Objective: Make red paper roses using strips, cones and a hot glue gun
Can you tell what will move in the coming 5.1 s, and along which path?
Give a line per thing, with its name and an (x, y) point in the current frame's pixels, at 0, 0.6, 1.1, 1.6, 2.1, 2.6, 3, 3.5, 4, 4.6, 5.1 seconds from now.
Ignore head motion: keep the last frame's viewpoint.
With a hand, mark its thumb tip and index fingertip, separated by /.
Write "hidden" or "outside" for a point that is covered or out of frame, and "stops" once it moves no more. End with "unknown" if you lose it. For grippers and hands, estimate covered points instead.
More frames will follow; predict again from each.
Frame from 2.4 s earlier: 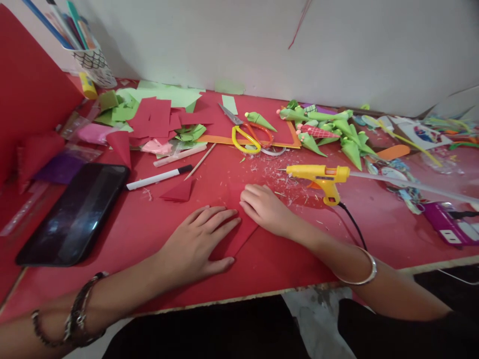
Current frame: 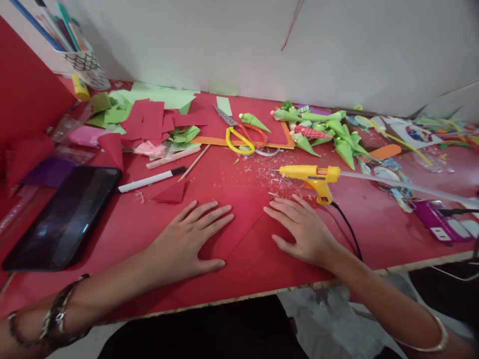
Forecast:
red paper sheet: (239, 219) (245, 220) (260, 231) (238, 238) (234, 220) (235, 213) (235, 213) (231, 219) (230, 218) (236, 219) (230, 220)
left hand: (226, 262)/(236, 215) (235, 246)/(242, 209) (218, 204)/(250, 200) (215, 255)/(231, 238) (218, 244)/(209, 245) (211, 231)/(222, 216) (226, 273)/(240, 236) (192, 273)/(210, 242) (189, 271)/(210, 243) (183, 268)/(207, 245) (181, 264)/(207, 249)
right hand: (274, 234)/(265, 210) (262, 216)/(250, 205) (268, 254)/(258, 205) (257, 240)/(241, 230) (245, 241)/(243, 238) (239, 227)/(246, 227) (239, 226)/(245, 227) (242, 226)/(237, 211) (237, 258)/(220, 239) (275, 239)/(262, 232) (242, 232)/(231, 212)

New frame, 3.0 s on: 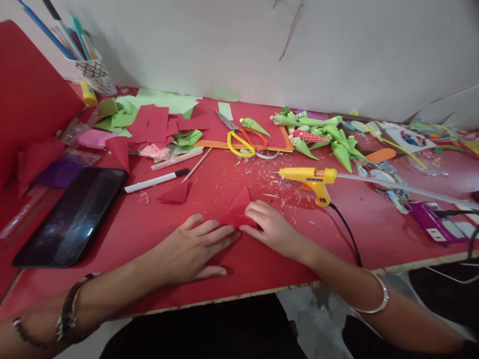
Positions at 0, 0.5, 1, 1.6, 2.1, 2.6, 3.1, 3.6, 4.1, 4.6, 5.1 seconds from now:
red paper sheet: (237, 213) (232, 219) (232, 218) (238, 219) (231, 220) (242, 223) (239, 225) (242, 229) (242, 230) (244, 235) (245, 239)
left hand: (228, 271)/(241, 235) (195, 271)/(213, 241) (192, 269)/(212, 242) (186, 267)/(209, 244) (185, 262)/(209, 247) (222, 253)/(236, 240) (231, 226)/(235, 210) (233, 223)/(239, 203) (232, 222)/(238, 203) (240, 235)/(246, 214) (248, 256)/(255, 223)
right hand: (240, 226)/(246, 227) (243, 226)/(238, 211) (238, 256)/(222, 238) (275, 238)/(263, 232) (243, 231)/(232, 212) (255, 208)/(246, 218) (253, 201)/(247, 204) (255, 208)/(249, 204) (261, 211)/(253, 211) (261, 218)/(257, 212) (266, 223)/(265, 210)

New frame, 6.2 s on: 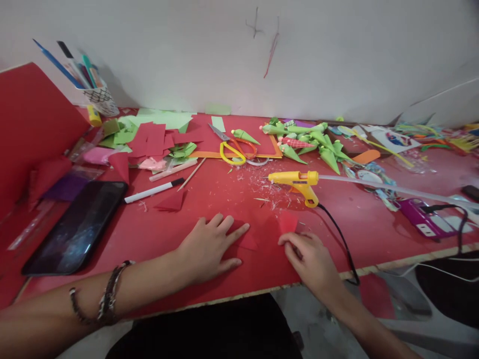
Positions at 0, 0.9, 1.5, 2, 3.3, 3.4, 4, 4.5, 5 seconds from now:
red paper sheet: (239, 239) (223, 225) (228, 227) (233, 251) (229, 230) stops
red paper strip: (287, 223) (169, 132) (153, 145) stops
left hand: (242, 260)/(251, 226) (163, 148)/(161, 162) (188, 197)/(210, 179) (213, 249)/(222, 248) (213, 237)/(202, 241) (213, 236)/(202, 241) (209, 234)/(199, 242) (197, 243)/(218, 227) (203, 278)/(233, 242)
right hand: (291, 243)/(281, 245) (240, 240)/(241, 202) (249, 230)/(239, 232) (249, 248)/(238, 248) (245, 224)/(250, 231) (246, 224)/(249, 230) (247, 222)/(250, 228) stops

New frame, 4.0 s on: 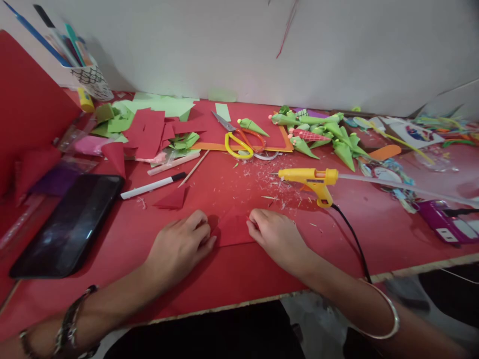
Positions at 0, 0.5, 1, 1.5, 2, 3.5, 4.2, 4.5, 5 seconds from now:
red paper sheet: (233, 229) (232, 228) (235, 227) (230, 228) (233, 230) (238, 230) (242, 233) (248, 234) (239, 233)
left hand: (213, 235)/(202, 243) (200, 245)/(222, 228) (206, 283)/(239, 245) (193, 287)/(227, 248) (189, 285)/(225, 251) (228, 228)/(236, 212) (229, 240)/(238, 214) (243, 225)/(238, 223) (217, 209)/(205, 216)
right hand: (253, 222)/(256, 228) (253, 221)/(255, 227) (252, 221)/(254, 225) (243, 234)/(236, 232) (254, 259)/(237, 248) (254, 245)/(238, 218) (250, 244)/(242, 228) (249, 229)/(256, 237) (257, 225)/(272, 248)

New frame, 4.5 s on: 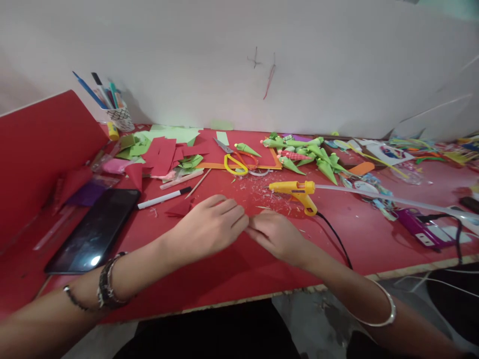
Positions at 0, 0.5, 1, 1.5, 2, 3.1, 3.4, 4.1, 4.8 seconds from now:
red paper sheet: (244, 233) (236, 231) (239, 234) (235, 238) (228, 237) (226, 217) (224, 217) (236, 210) (227, 216)
left hand: (239, 225)/(236, 224) (219, 211)/(209, 218) (222, 225)/(215, 228) (221, 229)/(207, 251) (211, 226)/(196, 244) (226, 219)/(233, 208) (223, 205)/(229, 205) (232, 223)/(238, 213) (210, 217)/(204, 229)
right hand: (244, 228)/(251, 238) (250, 224)/(263, 244) (254, 224)/(256, 233) (252, 223)/(252, 233) (246, 224)/(244, 223) (236, 203)/(236, 215) (230, 234)/(227, 205) (237, 213)/(238, 224) (261, 211)/(240, 203)

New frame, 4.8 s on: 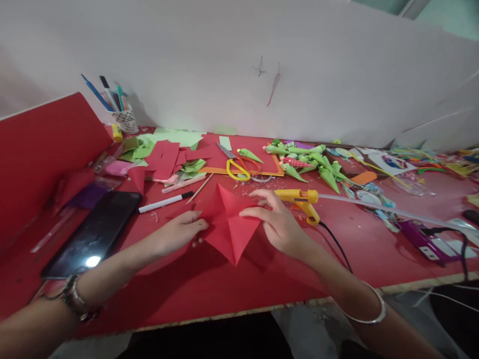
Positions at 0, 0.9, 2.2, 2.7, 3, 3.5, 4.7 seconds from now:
red paper sheet: (229, 223) (233, 206) (237, 209) (237, 213) (231, 218) stops
left hand: (212, 223)/(205, 235) (223, 215)/(216, 233) (230, 216)/(226, 228) (234, 226)/(236, 226) (236, 230)/(235, 230) (236, 228)/(237, 233) (237, 225)/(232, 250)
right hand: (264, 219)/(243, 210) (247, 210)/(248, 207) (239, 219)/(239, 225) (237, 223)/(233, 221) (238, 224)/(236, 219) (239, 225)/(240, 225) (236, 224)/(239, 241)

